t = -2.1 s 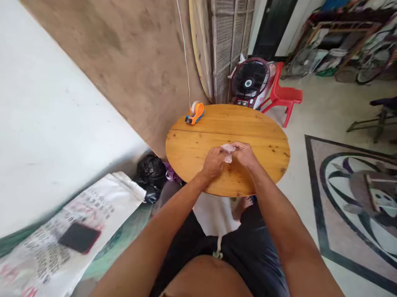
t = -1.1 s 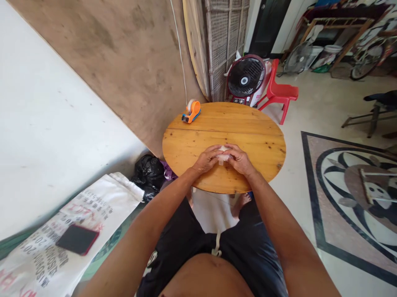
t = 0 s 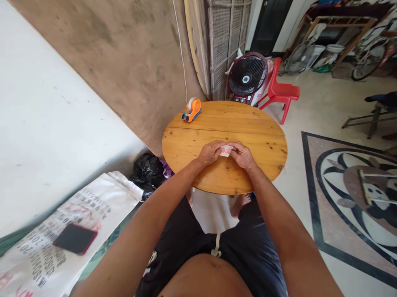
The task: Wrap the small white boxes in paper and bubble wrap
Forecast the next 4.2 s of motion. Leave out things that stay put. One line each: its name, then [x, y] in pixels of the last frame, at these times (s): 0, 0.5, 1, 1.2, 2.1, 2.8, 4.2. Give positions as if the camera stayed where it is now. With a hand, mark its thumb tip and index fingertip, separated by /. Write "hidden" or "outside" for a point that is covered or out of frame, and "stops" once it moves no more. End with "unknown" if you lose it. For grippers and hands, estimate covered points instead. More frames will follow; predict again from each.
left hand: [222, 149]/[226, 145] [221, 149]/[225, 143] [224, 148]/[225, 143] [223, 150]/[225, 143] [221, 156]/[226, 146] [196, 168]/[198, 151] [195, 207]/[200, 209]
right hand: [228, 151]/[225, 145] [230, 150]/[223, 146] [231, 153]/[223, 147] [231, 155]/[223, 149] [227, 160]/[231, 142] [231, 167]/[237, 149] [232, 162]/[236, 151]

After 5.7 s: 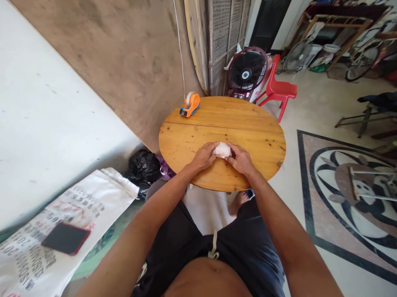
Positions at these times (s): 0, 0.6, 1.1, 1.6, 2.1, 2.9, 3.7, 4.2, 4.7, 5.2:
left hand: [215, 155]/[220, 143] [215, 155]/[220, 144] [221, 156]/[216, 138] [219, 153]/[219, 146] [215, 147]/[211, 153] [206, 147]/[203, 139] [221, 154]/[226, 153] [221, 148]/[226, 141] unknown
right hand: [226, 158]/[225, 143] [225, 156]/[225, 142] [226, 143]/[224, 145] [221, 134]/[223, 134] [234, 140]/[241, 133] [232, 146]/[234, 145] [235, 147]/[234, 148] [244, 151]/[243, 152] [221, 139]/[216, 139] [230, 146]/[227, 145]

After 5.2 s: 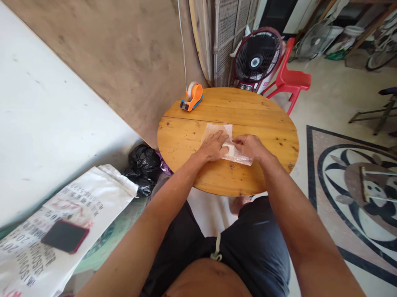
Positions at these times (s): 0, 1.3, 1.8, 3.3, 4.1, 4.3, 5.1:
translucent bubble wrap sheet: [227, 145] [227, 144] [224, 144] [221, 153] [221, 147] stops
small white box: [229, 150] [229, 150] [229, 150] [226, 172] [226, 161] stops
left hand: [227, 148]/[228, 137] [227, 147]/[227, 137] [224, 139]/[227, 143] [231, 151]/[225, 143] [228, 141]/[232, 132] [230, 141]/[232, 130] [232, 143]/[232, 129]
right hand: [237, 146]/[232, 144] [232, 141]/[229, 141] [227, 153]/[224, 149] [226, 179]/[220, 164] [229, 166]/[220, 154] [226, 166]/[221, 154] [227, 168]/[224, 154]

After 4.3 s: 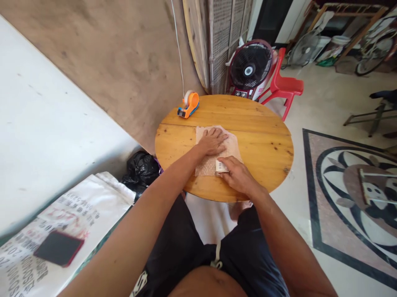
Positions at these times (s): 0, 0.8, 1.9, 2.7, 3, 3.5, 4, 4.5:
translucent bubble wrap sheet: [218, 153] [218, 153] [216, 152] [217, 150] [211, 150] stops
left hand: [226, 147]/[227, 135] [228, 148]/[228, 135] [227, 149]/[227, 136] [220, 147]/[222, 139] [212, 156]/[213, 158] [211, 166]/[221, 154] [217, 170]/[219, 151] [215, 173]/[217, 155]
right hand: [222, 172]/[216, 160] [223, 173]/[220, 160] [224, 171]/[218, 157] [223, 174]/[219, 162] [223, 173]/[219, 163] [223, 170]/[219, 159] [218, 169]/[221, 156] [224, 168]/[224, 156]

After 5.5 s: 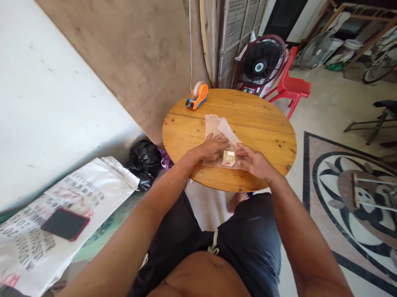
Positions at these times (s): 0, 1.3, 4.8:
translucent bubble wrap sheet: [220, 139] [233, 148] [236, 145]
left hand: [217, 153]/[232, 148] [223, 167]/[231, 159] [227, 156]/[227, 152]
right hand: [238, 162]/[234, 145] [248, 133]/[258, 130] [237, 152]/[228, 146]

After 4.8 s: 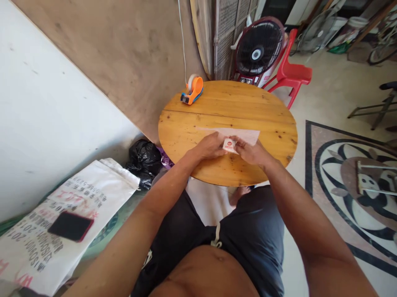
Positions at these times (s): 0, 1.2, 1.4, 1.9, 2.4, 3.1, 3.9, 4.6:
left hand: [225, 151]/[225, 146] [229, 139]/[226, 141] [230, 135]/[218, 140] [219, 128]/[216, 130] [231, 157]/[232, 138] [235, 160]/[235, 138] [230, 155]/[238, 140] [233, 154]/[237, 140]

